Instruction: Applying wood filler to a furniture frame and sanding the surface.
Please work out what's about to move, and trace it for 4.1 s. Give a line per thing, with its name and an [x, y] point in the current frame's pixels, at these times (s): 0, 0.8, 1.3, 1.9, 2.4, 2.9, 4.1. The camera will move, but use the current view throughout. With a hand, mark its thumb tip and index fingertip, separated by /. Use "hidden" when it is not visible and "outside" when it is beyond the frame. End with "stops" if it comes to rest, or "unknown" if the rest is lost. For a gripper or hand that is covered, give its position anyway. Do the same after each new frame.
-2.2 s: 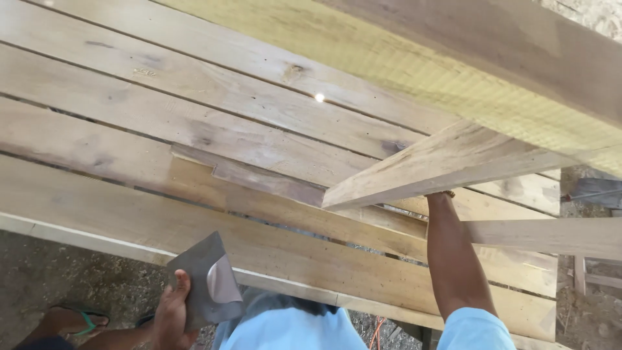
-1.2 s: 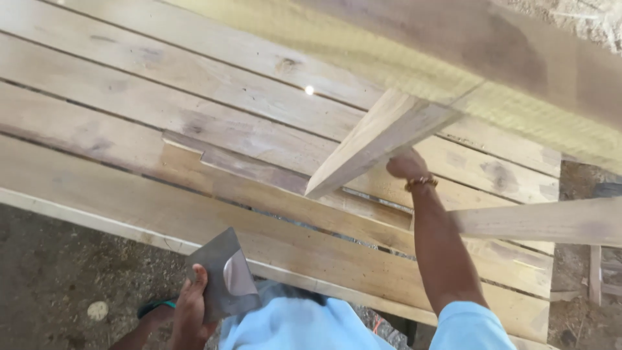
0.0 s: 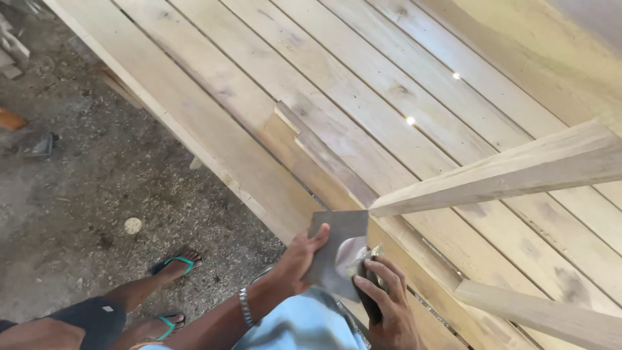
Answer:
square gray metal filler plate: [337, 253] [112, 126] [101, 124] [118, 111] [119, 81] [124, 74] [221, 68]
black-handled putty scraper: [367, 277] [271, 98] [283, 65] [258, 46] [260, 52] [291, 75] [205, 49]
left hand: [323, 224]/[337, 228] [80, 115]/[104, 124] [75, 107]/[101, 119] [100, 91]/[121, 103] [105, 64]/[125, 81] [114, 55]/[135, 74] [212, 51]/[227, 66]
right hand: [361, 293]/[356, 274] [283, 113]/[270, 90] [289, 75]/[285, 64] [263, 54]/[260, 42] [260, 67]/[260, 53] [296, 84]/[292, 67] [214, 64]/[203, 33]

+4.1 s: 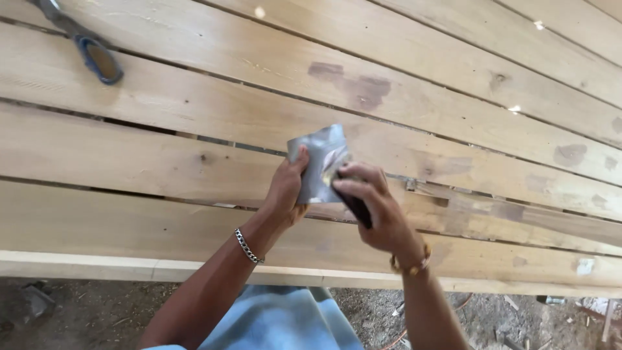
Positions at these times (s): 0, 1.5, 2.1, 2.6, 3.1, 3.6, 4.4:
square gray metal filler plate: [320, 164] [276, 163] [284, 179] [240, 193] [27, 187] [80, 218] [80, 211]
black-handled putty scraper: [347, 191] [390, 129] [390, 140] [293, 187] [247, 148] [262, 75] [234, 64]
left hand: [297, 147]/[315, 150] [252, 144]/[268, 142] [252, 165]/[275, 163] [214, 172]/[235, 171] outside/[29, 170] [32, 212]/[69, 198] [35, 203]/[72, 190]
right hand: [359, 199]/[344, 179] [406, 143]/[388, 123] [399, 151]/[382, 130] [304, 206]/[272, 187] [261, 157]/[237, 138] [275, 97]/[258, 72] [242, 75]/[232, 60]

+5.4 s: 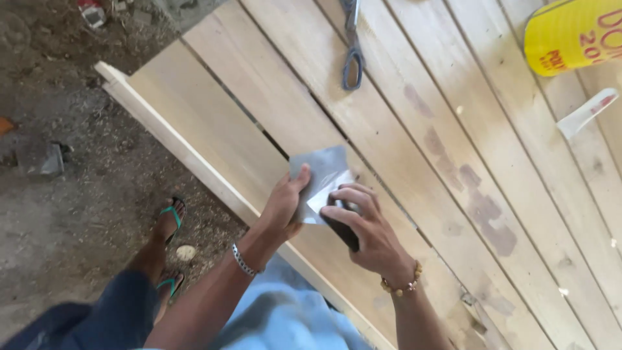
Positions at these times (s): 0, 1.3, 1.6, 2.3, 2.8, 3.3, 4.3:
square gray metal filler plate: [320, 183] [259, 182] [264, 178] [265, 196] [266, 207] [316, 283] [326, 324]
black-handled putty scraper: [337, 208] [367, 151] [345, 177] [331, 184] [318, 190] [390, 312] [416, 293]
left hand: [298, 166]/[313, 165] [237, 162]/[253, 160] [243, 163]/[260, 157] [235, 180]/[252, 170] [238, 197]/[261, 191] [300, 267]/[313, 263] [311, 333]/[310, 302]
right hand: [343, 222]/[334, 203] [380, 167]/[361, 146] [349, 203]/[346, 172] [315, 176]/[315, 161] [335, 218]/[312, 187] [380, 328]/[377, 315] [406, 303]/[412, 287]

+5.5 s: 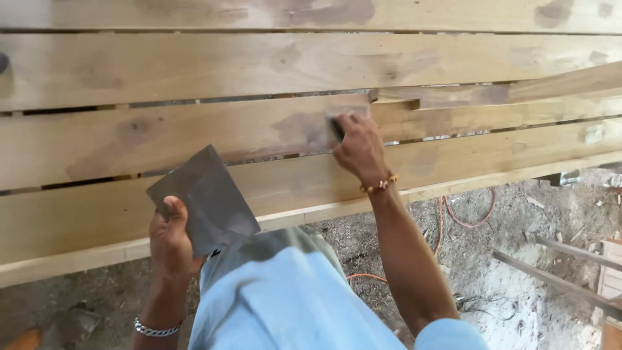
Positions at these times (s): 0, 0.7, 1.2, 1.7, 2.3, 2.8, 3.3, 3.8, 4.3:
square gray metal filler plate: [204, 201] [226, 204] [201, 205] [163, 243] outside outside [136, 281] [255, 220] [287, 228]
black-handled putty scraper: [335, 127] [371, 145] [364, 127] [212, 234] [111, 195] [100, 216] [226, 280] [387, 273] [401, 239]
left hand: [172, 195]/[192, 188] [193, 197]/[218, 182] [172, 210]/[202, 193] [125, 235]/[159, 217] outside outside [109, 262]/[143, 244] [242, 219]/[243, 211] [271, 223]/[276, 208]
right hand: [343, 138]/[335, 120] [377, 154]/[368, 139] [382, 150]/[365, 132] [247, 259]/[189, 250] [145, 218]/[97, 205] [116, 220]/[84, 206] [220, 311]/[198, 289] [382, 283]/[379, 268] [400, 255]/[395, 235]

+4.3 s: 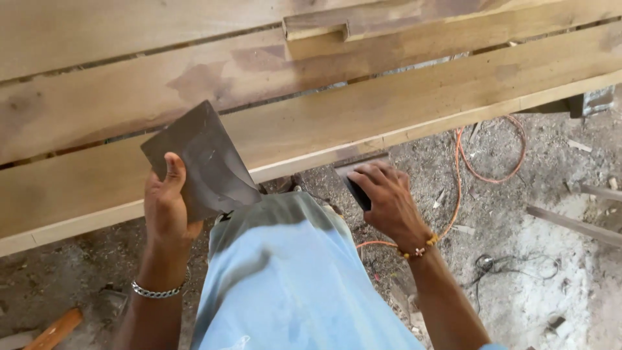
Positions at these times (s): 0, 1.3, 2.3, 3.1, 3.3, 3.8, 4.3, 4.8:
square gray metal filler plate: [201, 163] [85, 172] [200, 100] [217, 74] [237, 95] [255, 99] [268, 103] [275, 111]
black-handled putty scraper: [361, 177] [212, 152] [275, 93] outside outside outside outside outside
left hand: [171, 153]/[189, 143] [42, 150]/[94, 147] [175, 72]/[194, 83] [190, 69]/[204, 81] [209, 88]/[220, 95] [232, 95]/[244, 105] [247, 104]/[260, 113] [252, 111]/[267, 124]
right hand: [363, 196]/[352, 172] [216, 155]/[224, 144] [274, 104]/[261, 82] outside outside outside outside outside

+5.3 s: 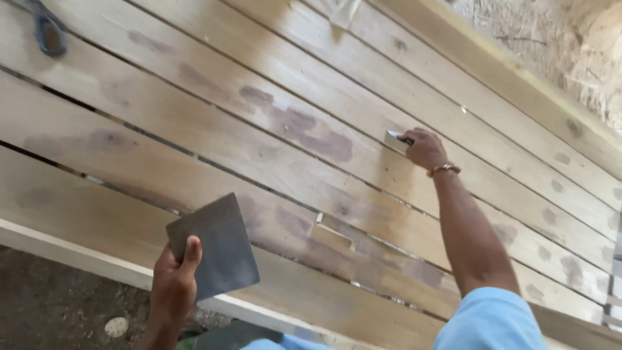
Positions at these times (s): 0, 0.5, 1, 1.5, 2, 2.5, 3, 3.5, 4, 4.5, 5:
square gray metal filler plate: [214, 248] [224, 244] [218, 262] [234, 232] [305, 218] [200, 227] [92, 210] [146, 216] [197, 237] [241, 178] [226, 233]
black-handled putty scraper: [399, 139] [432, 160] [444, 183] [442, 181] [355, 219] [243, 295] [104, 310] [195, 264] [268, 212] [232, 282] [314, 205]
left hand: [195, 242]/[202, 251] [204, 234]/[211, 244] [201, 243]/[210, 244] [210, 227]/[230, 221] [284, 202]/[298, 206] [173, 222]/[192, 235] [37, 268]/[119, 231] [113, 247]/[155, 193] [186, 232]/[198, 215] [236, 166]/[233, 189] [216, 208]/[246, 198]
right hand: [413, 150]/[403, 139] [433, 171]/[425, 157] [453, 187]/[443, 176] [455, 188]/[449, 179] [358, 234]/[368, 206] [247, 303]/[246, 267] [114, 312]/[86, 305] [189, 264]/[160, 269] [258, 228]/[252, 223] [226, 274]/[232, 271] [322, 205]/[324, 185]

